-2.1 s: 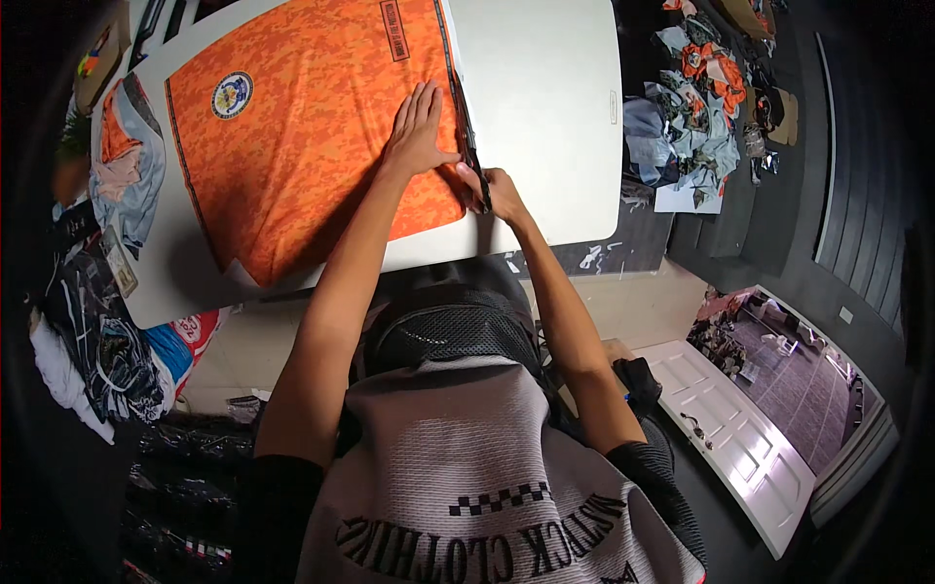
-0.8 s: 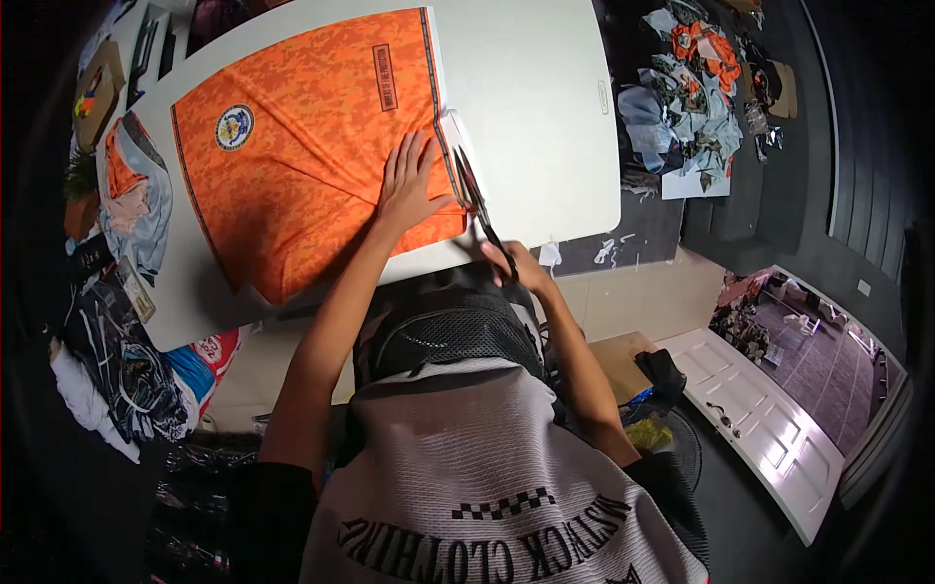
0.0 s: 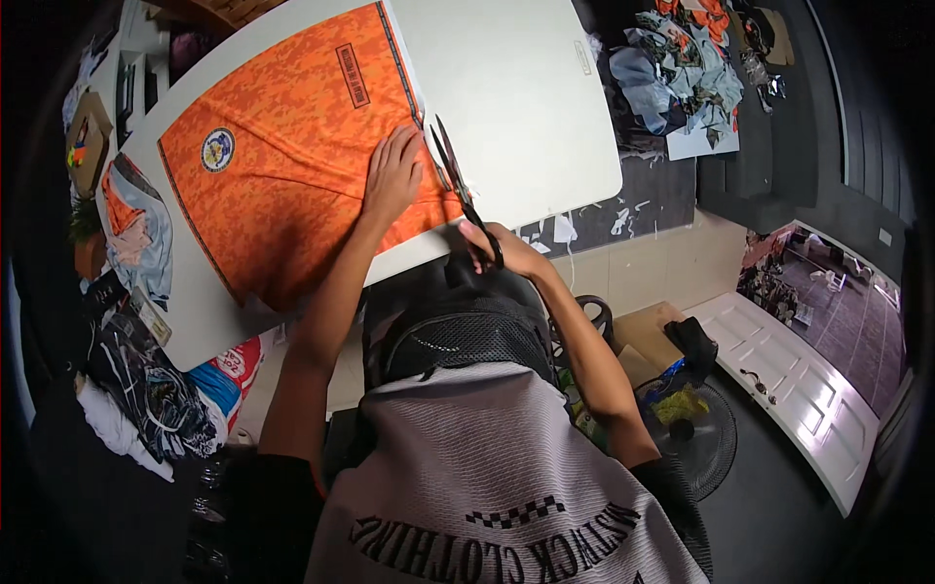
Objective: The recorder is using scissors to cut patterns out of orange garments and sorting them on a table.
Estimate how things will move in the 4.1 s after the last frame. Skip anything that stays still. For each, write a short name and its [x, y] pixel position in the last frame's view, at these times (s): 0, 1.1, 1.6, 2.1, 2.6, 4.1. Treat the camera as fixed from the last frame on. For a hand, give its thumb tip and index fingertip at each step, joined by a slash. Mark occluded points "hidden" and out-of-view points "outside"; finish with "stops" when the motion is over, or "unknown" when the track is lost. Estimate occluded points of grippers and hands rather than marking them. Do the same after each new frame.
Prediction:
large black scissors: [463, 197] [440, 174] [439, 168] [440, 168] [439, 168] [430, 143]
left hand: [432, 167]/[436, 136] [416, 121]/[407, 74] [423, 127]/[410, 73] [425, 131]/[413, 74] [424, 131]/[403, 69] [420, 131]/[399, 70]
right hand: [464, 224]/[479, 262] [429, 201]/[443, 224] [430, 200]/[441, 218] [432, 200]/[442, 219] [431, 200]/[445, 220] [420, 171]/[438, 196]

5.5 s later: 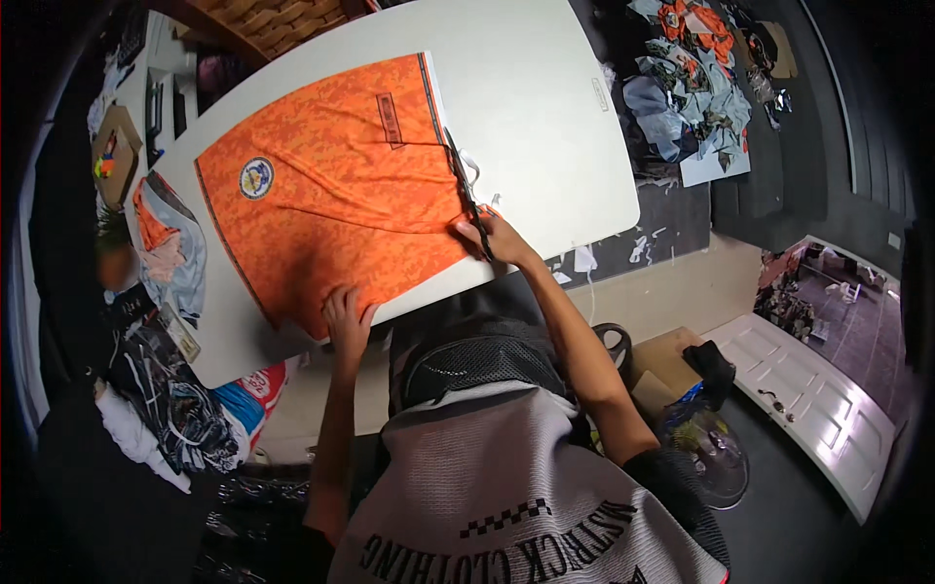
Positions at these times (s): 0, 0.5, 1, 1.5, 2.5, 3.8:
orange camouflage fabric panel: [333, 193] [343, 195] [348, 238] [343, 235] [341, 234] hidden
large black scissors: [469, 199] [486, 230] [518, 261] [483, 285] [465, 262] [462, 255]
left hand: [375, 302]/[359, 284] [359, 319]/[353, 314] [365, 359]/[367, 353] [440, 215]/[433, 165] [443, 225]/[437, 168] unknown
right hand: [461, 223]/[472, 240] [483, 258]/[489, 278] [514, 296]/[527, 310] [487, 318]/[505, 328] [458, 303]/[479, 314] [454, 292]/[474, 304]

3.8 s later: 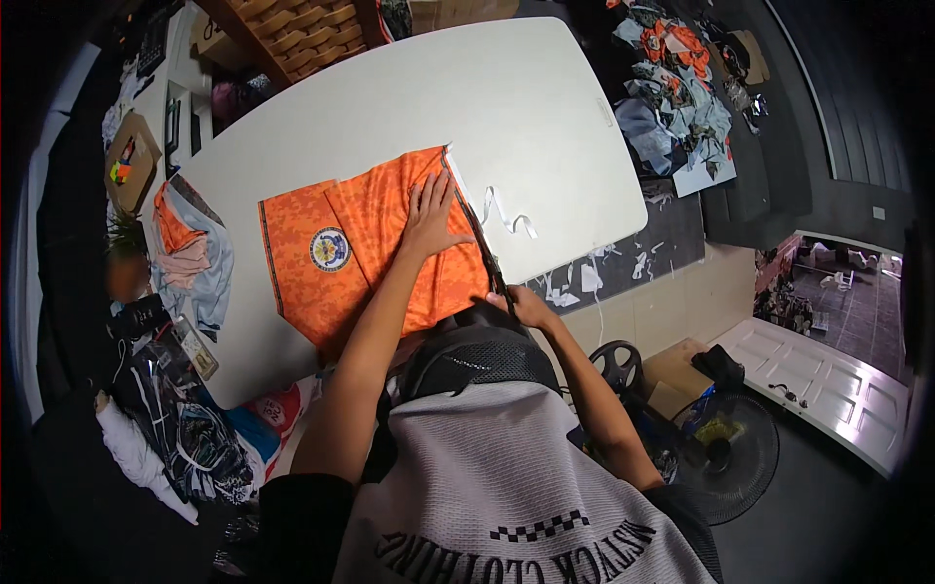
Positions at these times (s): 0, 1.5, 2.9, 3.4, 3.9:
large black scissors: [492, 264] [491, 252] [485, 247] stops
right hand: [489, 298]/[505, 312] [487, 286]/[503, 303] [481, 274]/[499, 294] stops

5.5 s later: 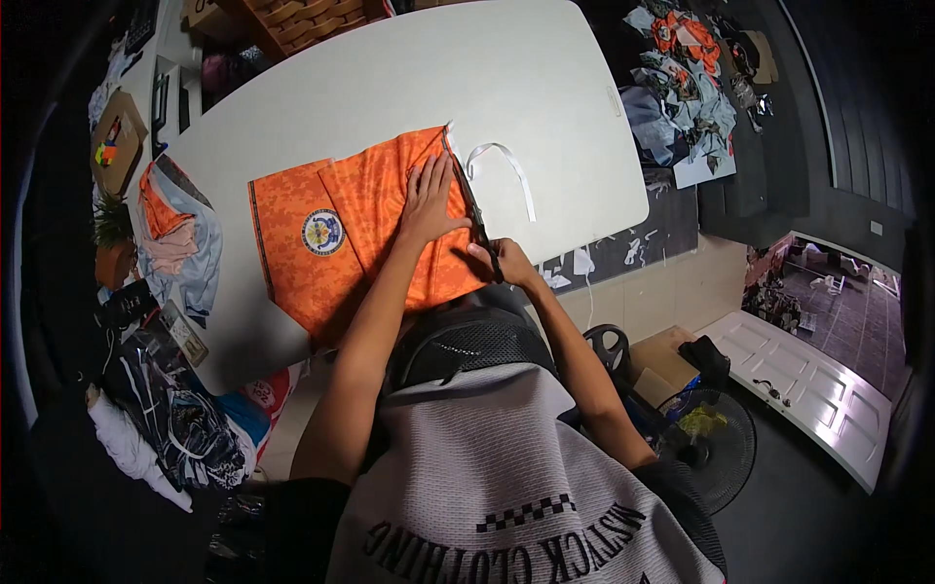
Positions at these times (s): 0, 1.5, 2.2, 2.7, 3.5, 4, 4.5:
orange camouflage fabric panel: hidden hidden [369, 236] [380, 240] [404, 303] [646, 577] hidden
large black scissors: [479, 222] [475, 214] [475, 221] [463, 221] [443, 191] [495, 120] outside
right hand: [471, 250]/[487, 272] [467, 240]/[482, 263] [468, 242]/[478, 265] [460, 260]/[465, 259] [440, 269]/[454, 249] [445, 269]/[473, 195] [446, 222]/outside

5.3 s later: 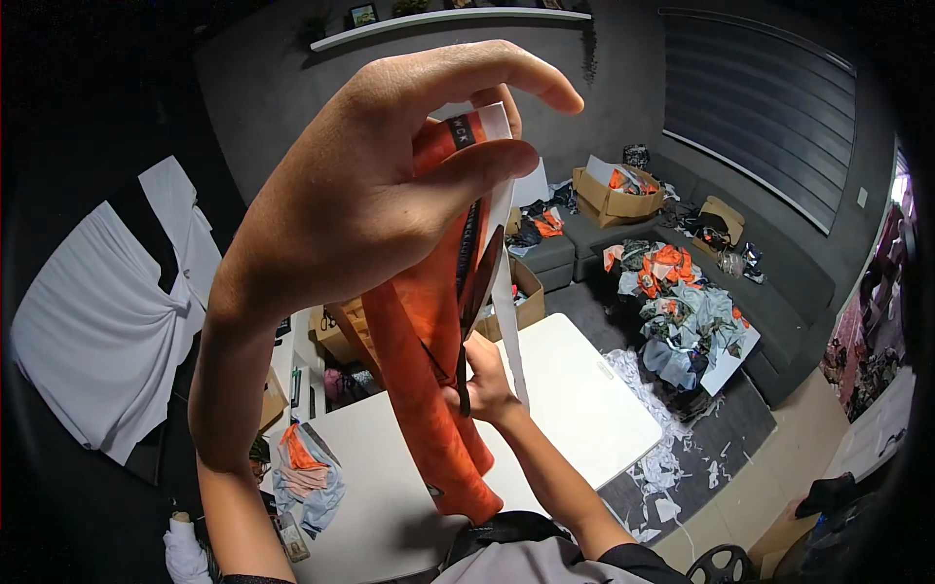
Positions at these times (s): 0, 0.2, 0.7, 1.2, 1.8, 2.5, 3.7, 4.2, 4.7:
orange camouflage fabric panel: [424, 328] [417, 326] [398, 321] [398, 334] [432, 331] [422, 345] [410, 330] hidden hidden
large black scissors: [470, 318] [468, 319] [462, 319] [465, 319] [480, 340] [468, 329] [468, 314] stops
left hand: [498, 169]/[569, 100] [493, 161]/[562, 92] [445, 158]/[510, 84] [449, 159]/[512, 77] [435, 169]/[494, 61] [458, 178]/[480, 25] [451, 158]/[463, 15] unknown
right hand: [423, 396]/[438, 358] [420, 386]/[438, 361] [416, 385]/[435, 367] [426, 417]/[448, 374] [440, 427]/[460, 382] [428, 417]/[437, 336] [424, 419]/[440, 359] [425, 420]/[443, 360] [430, 427]/[445, 366]

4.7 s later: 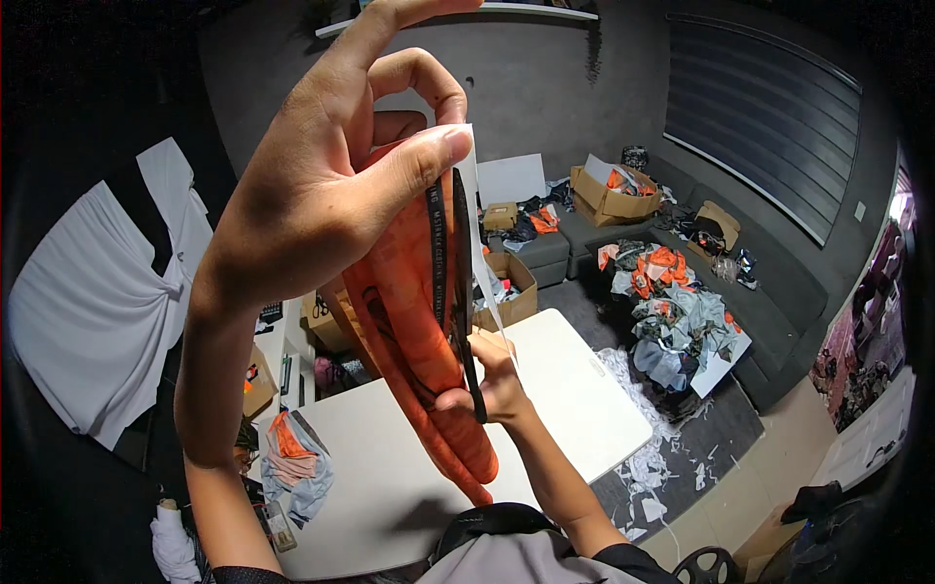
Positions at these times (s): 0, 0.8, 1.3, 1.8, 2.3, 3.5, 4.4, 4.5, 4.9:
orange camouflage fabric panel: hidden [423, 318] [432, 325] [436, 336] [430, 343] [395, 349] [407, 339] [411, 341] [387, 384]
large black scissors: [463, 301] [472, 303] [472, 309] [466, 304] [459, 300] [448, 304] [448, 305] [448, 304] [551, 297]
right hand: [425, 414]/[442, 353] [433, 422]/[467, 371] [438, 425]/[468, 371] [433, 430]/[451, 363] [424, 421]/[437, 356] [429, 434]/[457, 384] [437, 446]/[457, 390] [435, 446]/[456, 391] [503, 352]/[511, 363]

